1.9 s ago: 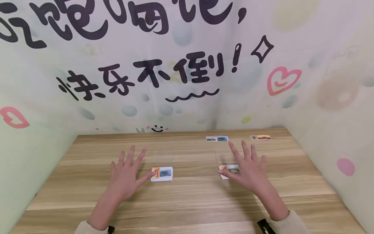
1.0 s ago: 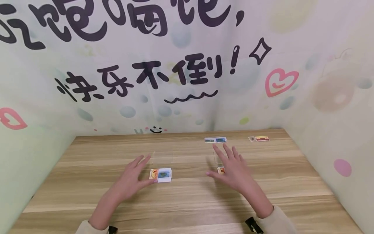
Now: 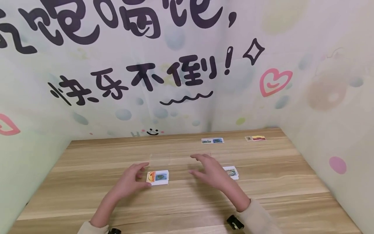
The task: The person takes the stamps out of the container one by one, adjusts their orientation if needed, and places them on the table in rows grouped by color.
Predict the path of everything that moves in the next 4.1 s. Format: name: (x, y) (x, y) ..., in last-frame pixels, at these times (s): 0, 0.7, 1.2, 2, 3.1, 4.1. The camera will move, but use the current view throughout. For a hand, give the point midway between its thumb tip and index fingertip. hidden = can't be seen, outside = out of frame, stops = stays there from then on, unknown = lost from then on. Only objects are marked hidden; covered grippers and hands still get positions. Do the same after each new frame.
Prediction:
right hand: (190, 163) (181, 168) (176, 169) (170, 172) stops

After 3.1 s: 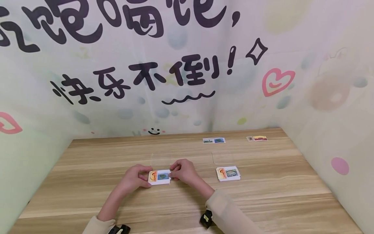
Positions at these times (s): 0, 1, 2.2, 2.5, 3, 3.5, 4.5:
blue and green postage stamp: (164, 176) (165, 174) (167, 172) (169, 171) (170, 168) (172, 166) (175, 161)
right hand: (169, 174) (170, 172) (172, 169) (174, 168) (175, 165) (177, 163) (180, 158)

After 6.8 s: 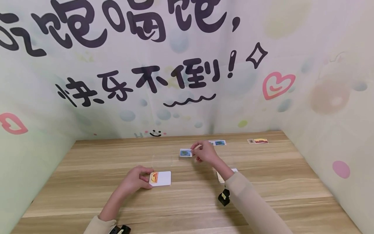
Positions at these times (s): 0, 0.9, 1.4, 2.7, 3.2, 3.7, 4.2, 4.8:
blue and green postage stamp: (186, 153) (189, 150) (191, 148) (196, 145) stops
right hand: (191, 151) (195, 147) (196, 146) (201, 142) stops

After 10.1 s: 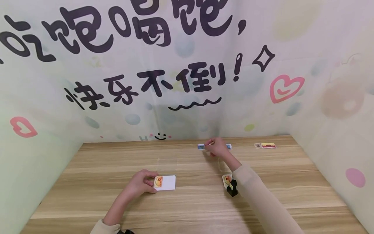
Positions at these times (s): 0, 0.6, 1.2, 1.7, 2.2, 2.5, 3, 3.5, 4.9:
right hand: (204, 147) (200, 150) (195, 155) (193, 157) (188, 160) (186, 162) (183, 165) (178, 167) (172, 170)

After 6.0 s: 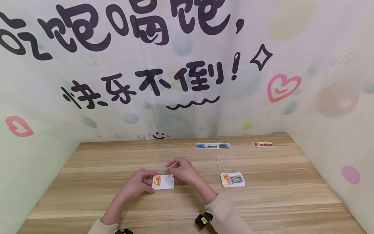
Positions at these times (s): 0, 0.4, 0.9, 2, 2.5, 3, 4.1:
right hand: (166, 170) (164, 170) (163, 171) (159, 176) (158, 178) stops

